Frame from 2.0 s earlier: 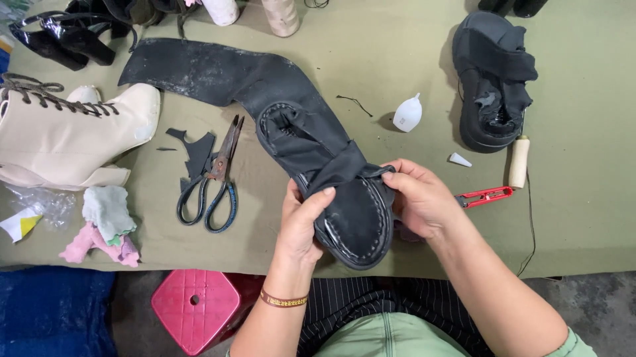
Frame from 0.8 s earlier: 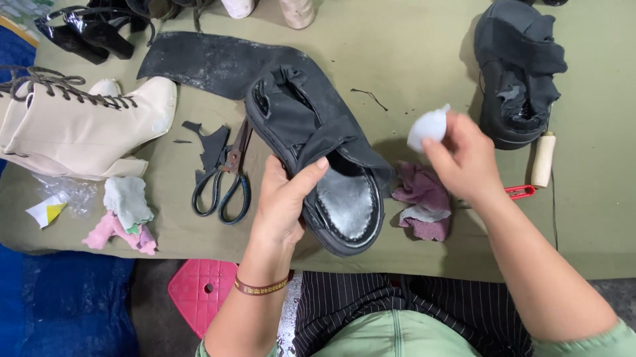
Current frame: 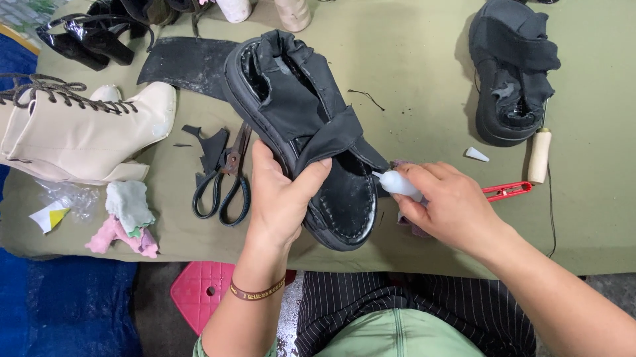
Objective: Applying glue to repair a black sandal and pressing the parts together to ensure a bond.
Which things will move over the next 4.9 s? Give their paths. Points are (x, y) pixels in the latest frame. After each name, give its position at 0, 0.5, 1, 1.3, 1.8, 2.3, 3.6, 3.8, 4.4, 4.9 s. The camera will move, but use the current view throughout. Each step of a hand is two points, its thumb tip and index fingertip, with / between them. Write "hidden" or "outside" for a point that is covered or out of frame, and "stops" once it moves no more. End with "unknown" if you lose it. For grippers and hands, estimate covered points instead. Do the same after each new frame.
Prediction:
black platform sandal: (301, 139) (301, 147) (299, 151) (299, 153) (295, 155) (293, 151) (338, 180) (336, 182) (329, 174) (336, 171)
small white glue bottle: (400, 184) (406, 179) (405, 179) (404, 180) (400, 176) (397, 177) (414, 92) stops
purple and grey cloth: (410, 220) (410, 220) (410, 220) (410, 220) (410, 220) (410, 220) (408, 184) (413, 202) (391, 183) (394, 185)
left hand: (329, 156)/(291, 128) (323, 161)/(290, 136) (322, 164)/(289, 145) (322, 164)/(287, 145) (322, 161)/(287, 141) (324, 169)/(287, 144) (338, 180)/(325, 162) (337, 184)/(321, 166) (342, 186)/(316, 161) (348, 183)/(321, 157)
right hand: (397, 193)/(397, 172) (408, 192)/(409, 168) (409, 192)/(408, 168) (410, 194)/(409, 170) (406, 191)/(404, 168) (403, 192)/(400, 168) (406, 217)/(406, 181) (415, 201)/(407, 188) (403, 184)/(389, 172) (402, 191)/(395, 172)

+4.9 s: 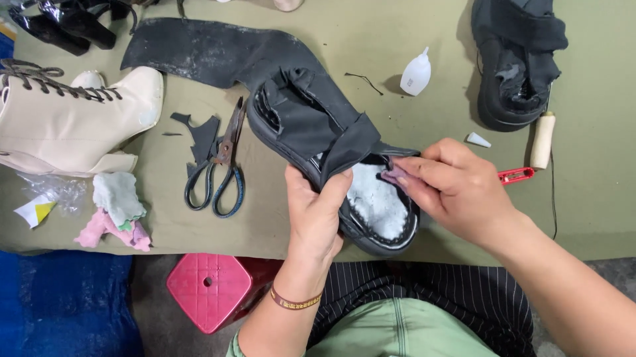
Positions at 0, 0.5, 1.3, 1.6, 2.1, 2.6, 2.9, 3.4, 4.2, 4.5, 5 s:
black platform sandal: (334, 161) (323, 156) (321, 153) (324, 153) (354, 139) (356, 118) (356, 117) (355, 117) (330, 141) (337, 140) (343, 127)
purple and grey cloth: (396, 175) (407, 184) (377, 189) (429, 202) (394, 260) hidden hidden hidden (393, 218) (396, 194) (396, 194)
left hand: (346, 173)/(318, 145) (341, 164)/(309, 146) (336, 170)/(303, 145) (313, 163)/(308, 138) (340, 177)/(306, 136) (377, 201)/(362, 194) (376, 199)/(374, 191) (371, 198)/(374, 192) (333, 172)/(339, 177) (343, 170)/(347, 182) (349, 175)/(355, 186)
right hand: (403, 180)/(396, 160) (408, 182)/(404, 171) (391, 187)/(383, 178) (454, 163)/(440, 178) (384, 217)/(397, 184) (371, 211)/(401, 179) (373, 217)/(396, 190) (372, 215)/(392, 197) (382, 173)/(383, 151) (367, 181)/(363, 163) (380, 177)/(368, 177)

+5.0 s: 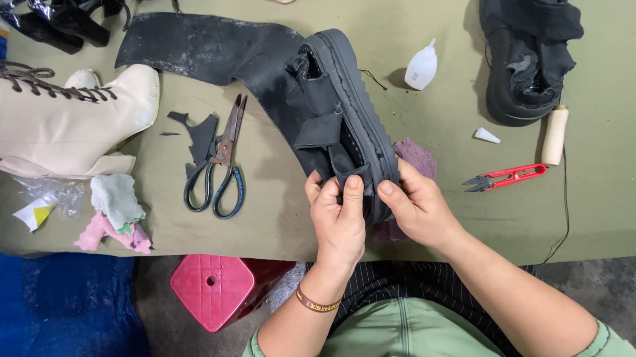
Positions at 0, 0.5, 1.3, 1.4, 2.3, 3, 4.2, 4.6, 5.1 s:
black platform sandal: (346, 125) (329, 124) (315, 119) (312, 116) (308, 94) (313, 99) (318, 108) (323, 116) (322, 116)
small white glue bottle: (421, 66) (421, 66) (424, 98) (425, 132) (414, 177) stops
left hand: (353, 176)/(358, 186) (352, 170)/(346, 170) (349, 177)/(331, 194) (351, 175)/(332, 195) (368, 179)/(347, 193) (367, 181)/(348, 191) (363, 178)/(345, 187) stops
right hand: (385, 177)/(373, 177) (378, 170)/(371, 149) (416, 112)/(419, 84) (414, 150)/(412, 114) (412, 188)/(411, 160) (420, 190)/(415, 155) (420, 189)/(410, 147) (419, 191)/(413, 171) (419, 195)/(414, 176)

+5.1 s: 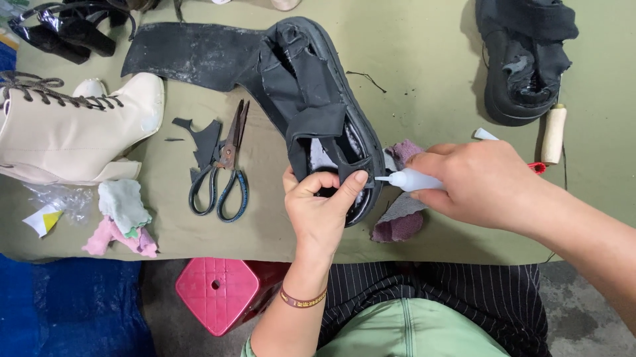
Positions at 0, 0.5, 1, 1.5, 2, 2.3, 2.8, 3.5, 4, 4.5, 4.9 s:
black platform sandal: (322, 119) (345, 137) (346, 138) (347, 149) (335, 145) (343, 131) (357, 135) (349, 131) (360, 136) (345, 134) (356, 201)
small white glue bottle: (414, 180) (435, 78) (441, 77) stops
purple and grey cloth: (399, 198) (399, 198) (399, 198) (399, 198) (440, 168) (380, 199) (417, 196) (402, 197) (445, 182) (439, 181) (451, 196)
left hand: (360, 176)/(344, 189) (344, 177)/(340, 170) (344, 185)/(341, 176) (338, 188)/(302, 163) (323, 195)/(298, 164) (331, 208)/(297, 179) (336, 204)/(308, 178) (349, 189)/(315, 172) (340, 165)/(319, 153) (305, 180)/(346, 165) (278, 203)/(342, 207)
right hand: (419, 194)/(414, 176) (428, 88)/(437, 80) (410, 149)/(424, 127) (394, 207)/(404, 134) (464, 150)/(464, 140) (383, 195)/(386, 184) (401, 231)/(398, 226) (392, 204)/(402, 198) (443, 167)/(447, 162) (418, 184)/(433, 148) (419, 192)/(432, 84)

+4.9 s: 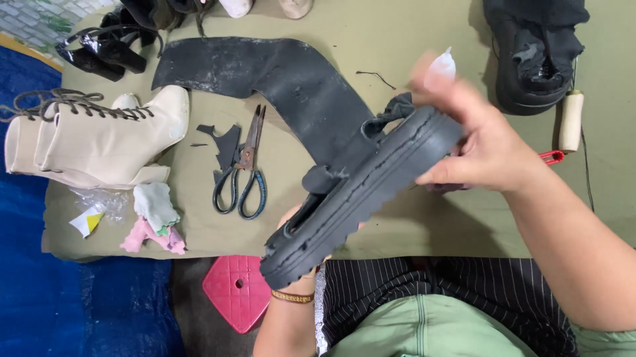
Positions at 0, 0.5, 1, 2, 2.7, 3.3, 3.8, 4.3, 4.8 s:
black platform sandal: (360, 192) (346, 151) (330, 160) (360, 159) (376, 167) (361, 174) (388, 195) (387, 195) (381, 197)
purple and grey cloth: (449, 183) (449, 183) (449, 183) (378, 212) (422, 143) (426, 153) (412, 97) (423, 90) (448, 112)
left hand: (288, 198)/(348, 200) (255, 209)/(293, 167) (300, 180)/(334, 164) (326, 177)/(363, 168) (340, 188)/(370, 173) (340, 198)/(375, 177) (348, 215)/(386, 180) (379, 244)/(372, 155) (344, 230)/(385, 190)
right hand: (418, 181)/(425, 77) (420, 162)/(425, 156) (418, 207)/(415, 163) (382, 239)/(370, 225) (443, 131)/(438, 117) (462, 126)/(445, 119) (385, 100)/(403, 105) (402, 81)/(392, 96) (435, 70)/(430, 66)

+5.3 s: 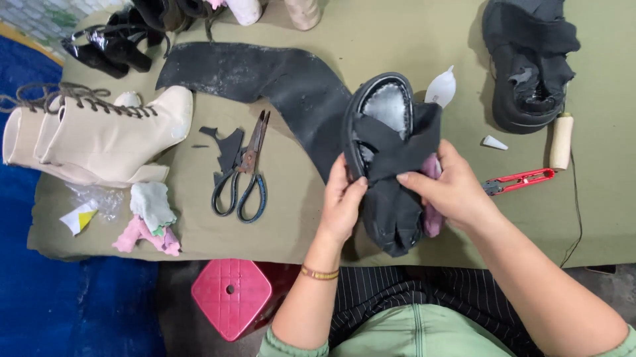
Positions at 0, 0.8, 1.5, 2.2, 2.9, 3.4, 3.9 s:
purple and grey cloth: (431, 193) (404, 188) (430, 188) (392, 218) (393, 208) (428, 212) (440, 219)
left hand: (364, 178)/(352, 145) (372, 167)/(369, 166) (369, 172)/(364, 170) (379, 193)/(378, 192) (366, 192)/(357, 184) (369, 201)/(356, 192) (420, 228)/(360, 175)
right hand: (400, 189)/(415, 164) (387, 198)/(395, 168) (416, 173)/(417, 163) (397, 233)/(396, 220) (403, 218)/(402, 213) (405, 225)/(423, 188) (422, 232)/(429, 194)

